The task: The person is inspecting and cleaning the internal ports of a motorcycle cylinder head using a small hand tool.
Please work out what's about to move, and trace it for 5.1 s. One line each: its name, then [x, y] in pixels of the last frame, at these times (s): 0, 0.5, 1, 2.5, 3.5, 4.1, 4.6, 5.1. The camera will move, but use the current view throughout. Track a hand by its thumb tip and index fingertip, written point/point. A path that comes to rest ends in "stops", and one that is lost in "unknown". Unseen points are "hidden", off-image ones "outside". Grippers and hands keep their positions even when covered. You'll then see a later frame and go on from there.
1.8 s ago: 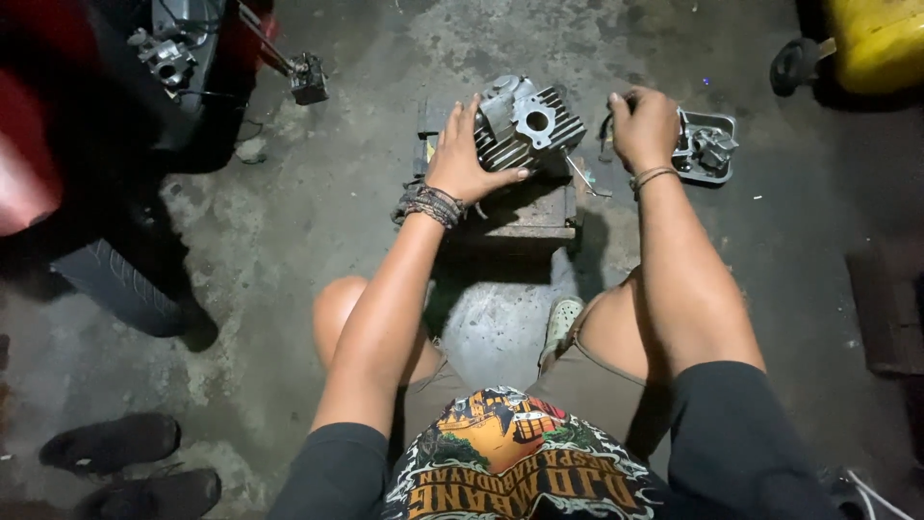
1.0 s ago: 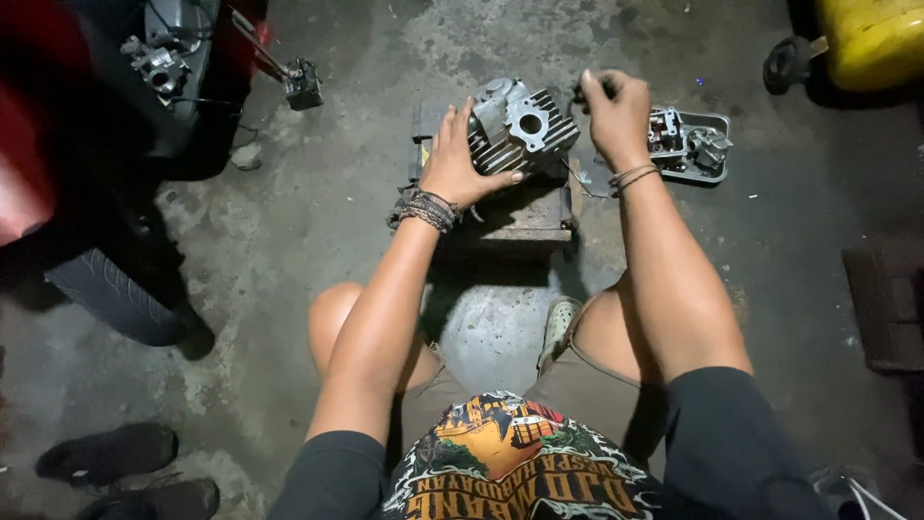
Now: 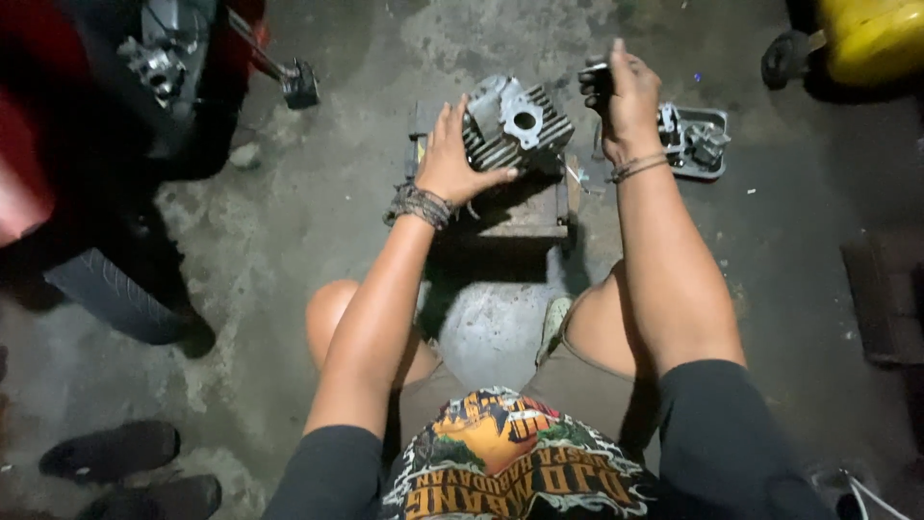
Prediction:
small dark metal hand tool: [595, 75] [574, 76] [586, 102] [563, 86] [527, 102] [526, 104] [530, 105] [524, 99]
right hand: [620, 44]/[600, 62] [584, 51]/[573, 67] [584, 83]/[591, 99] [574, 64]/[564, 78] [514, 120]/[527, 119] stops

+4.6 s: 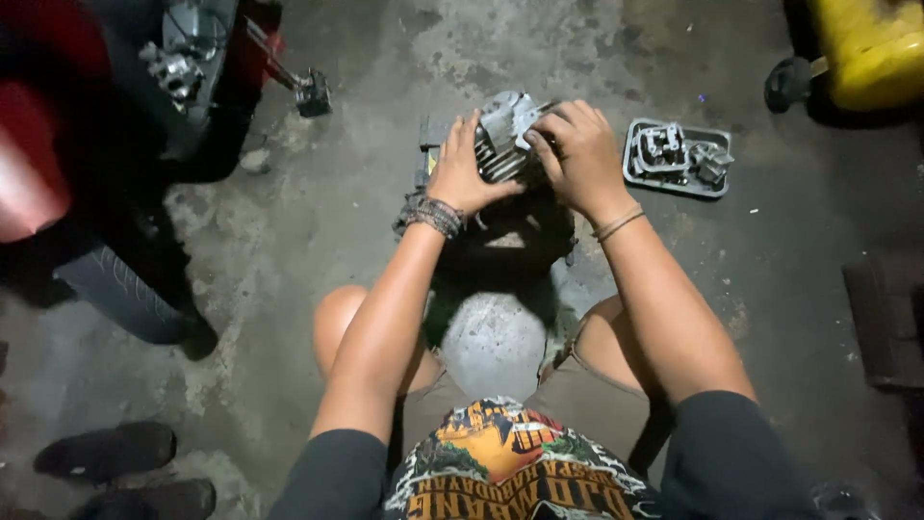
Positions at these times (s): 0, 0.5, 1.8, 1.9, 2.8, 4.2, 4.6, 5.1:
small dark metal hand tool: [540, 121] [534, 116] [554, 108] [553, 110] [547, 129] [564, 131] [556, 125] [547, 127]
right hand: [529, 134]/[534, 134] [523, 136]/[531, 134] [543, 103]/[559, 119] [539, 107]/[555, 119] [548, 133]/[552, 128] [560, 126]/[557, 127] [554, 126]/[555, 125] [549, 127]/[548, 123]

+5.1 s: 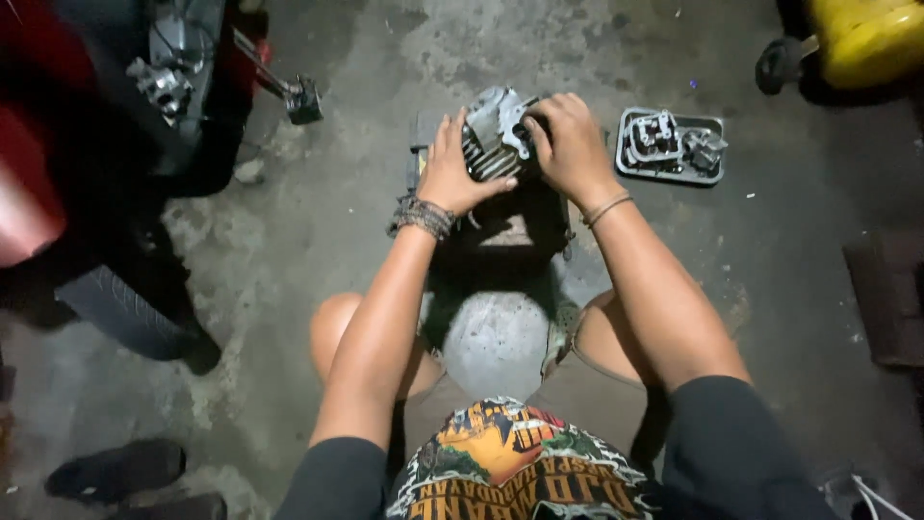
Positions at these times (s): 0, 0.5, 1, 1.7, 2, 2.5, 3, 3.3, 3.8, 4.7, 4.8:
small dark metal hand tool: [530, 124] [543, 126] [550, 123] [555, 109] [559, 111] [537, 114] [536, 116] [541, 127] [531, 133] stops
right hand: [531, 124]/[530, 120] [540, 126]/[531, 118] [544, 121]/[529, 118] [549, 119]/[544, 97] [553, 118]/[548, 91] [539, 125]/[532, 97] [538, 127]/[524, 107] [537, 133]/[526, 120] [532, 136]/[525, 120] [531, 132]/[525, 106] [525, 125]/[520, 116]

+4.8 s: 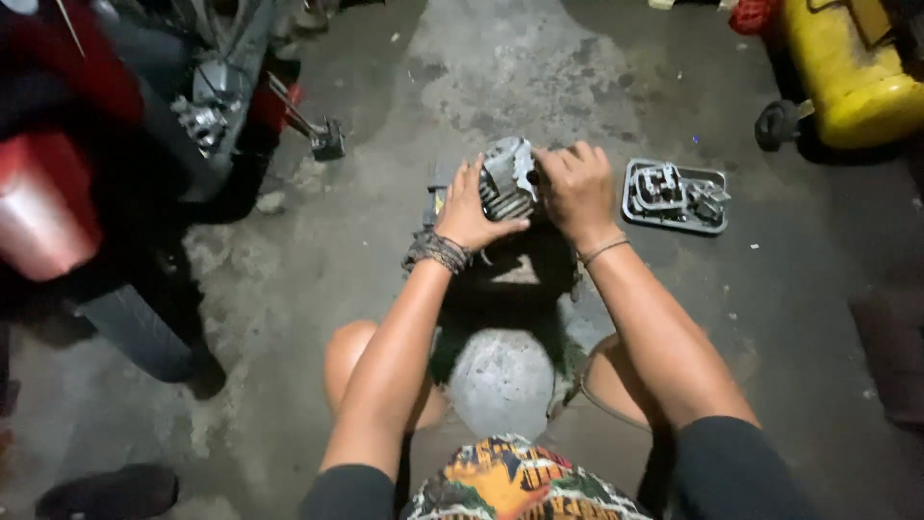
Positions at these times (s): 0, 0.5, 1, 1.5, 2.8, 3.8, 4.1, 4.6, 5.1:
small dark metal hand tool: [541, 172] [539, 167] [554, 150] [538, 158] [569, 163] [546, 177] [550, 170] [549, 177] [541, 170]
right hand: [538, 163]/[534, 154] [539, 164]/[534, 154] [545, 151]/[553, 142] [534, 166]/[529, 149] [560, 167]/[572, 165] [544, 180]/[558, 178] [548, 178]/[561, 174] [547, 187]/[557, 180] [541, 181]/[547, 172]

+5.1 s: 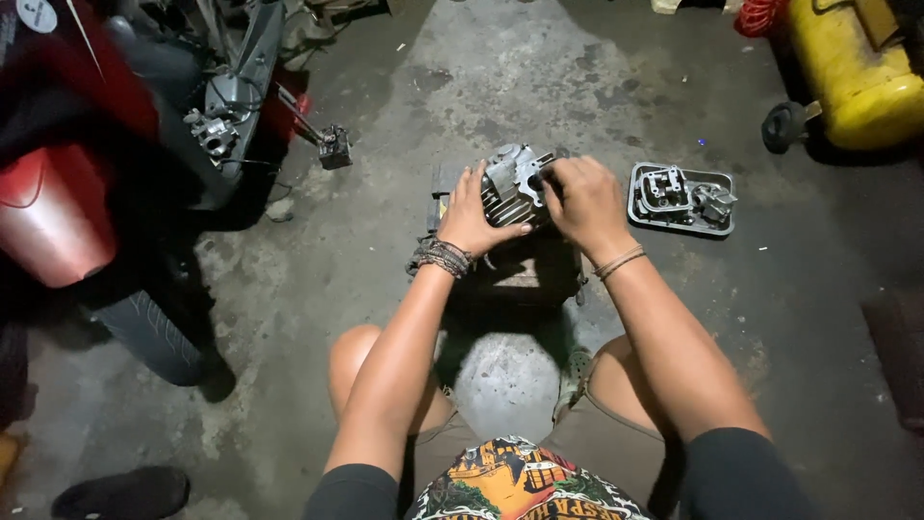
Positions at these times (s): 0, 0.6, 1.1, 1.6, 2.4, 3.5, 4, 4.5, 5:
small dark metal hand tool: [546, 176] [549, 179] [546, 177] [549, 174] [550, 162] [555, 178] [564, 169] [558, 185] [545, 183]
right hand: [545, 187]/[551, 178] [547, 195]/[557, 186] [550, 186]/[552, 179] [547, 181]/[558, 174] [554, 170]/[545, 153] [550, 189]/[551, 179] [564, 177]/[577, 170] [554, 195]/[554, 188] [540, 188]/[555, 181]

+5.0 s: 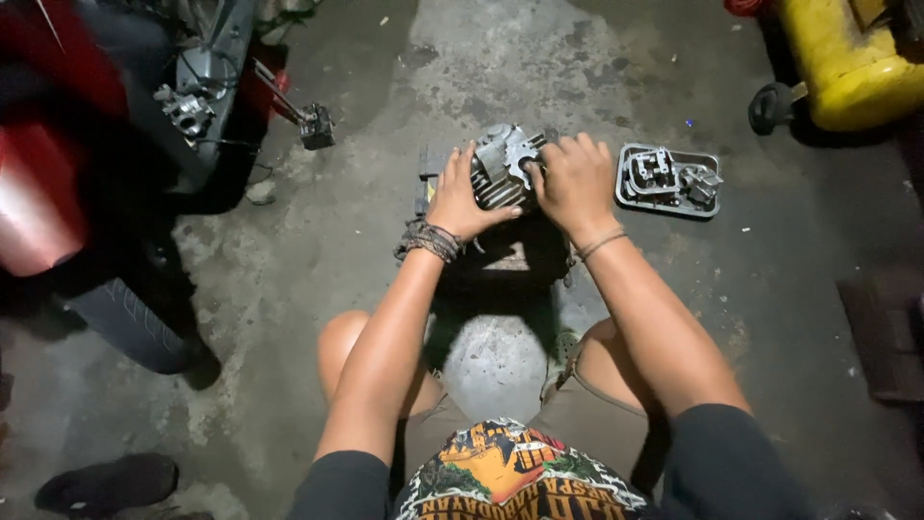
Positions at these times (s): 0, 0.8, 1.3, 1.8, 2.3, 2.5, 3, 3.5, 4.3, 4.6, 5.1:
small dark metal hand tool: [537, 165] [556, 158] [568, 152] [574, 156] [558, 158] [554, 157] [535, 156] [531, 166] [538, 167] stops
right hand: [532, 170]/[547, 163] [540, 162]/[565, 166] [550, 148]/[572, 159] [550, 153]/[577, 166] [548, 164]/[567, 161] [548, 161]/[562, 155] [531, 170]/[541, 158] [535, 186]/[539, 164] [535, 181]/[549, 167] stops

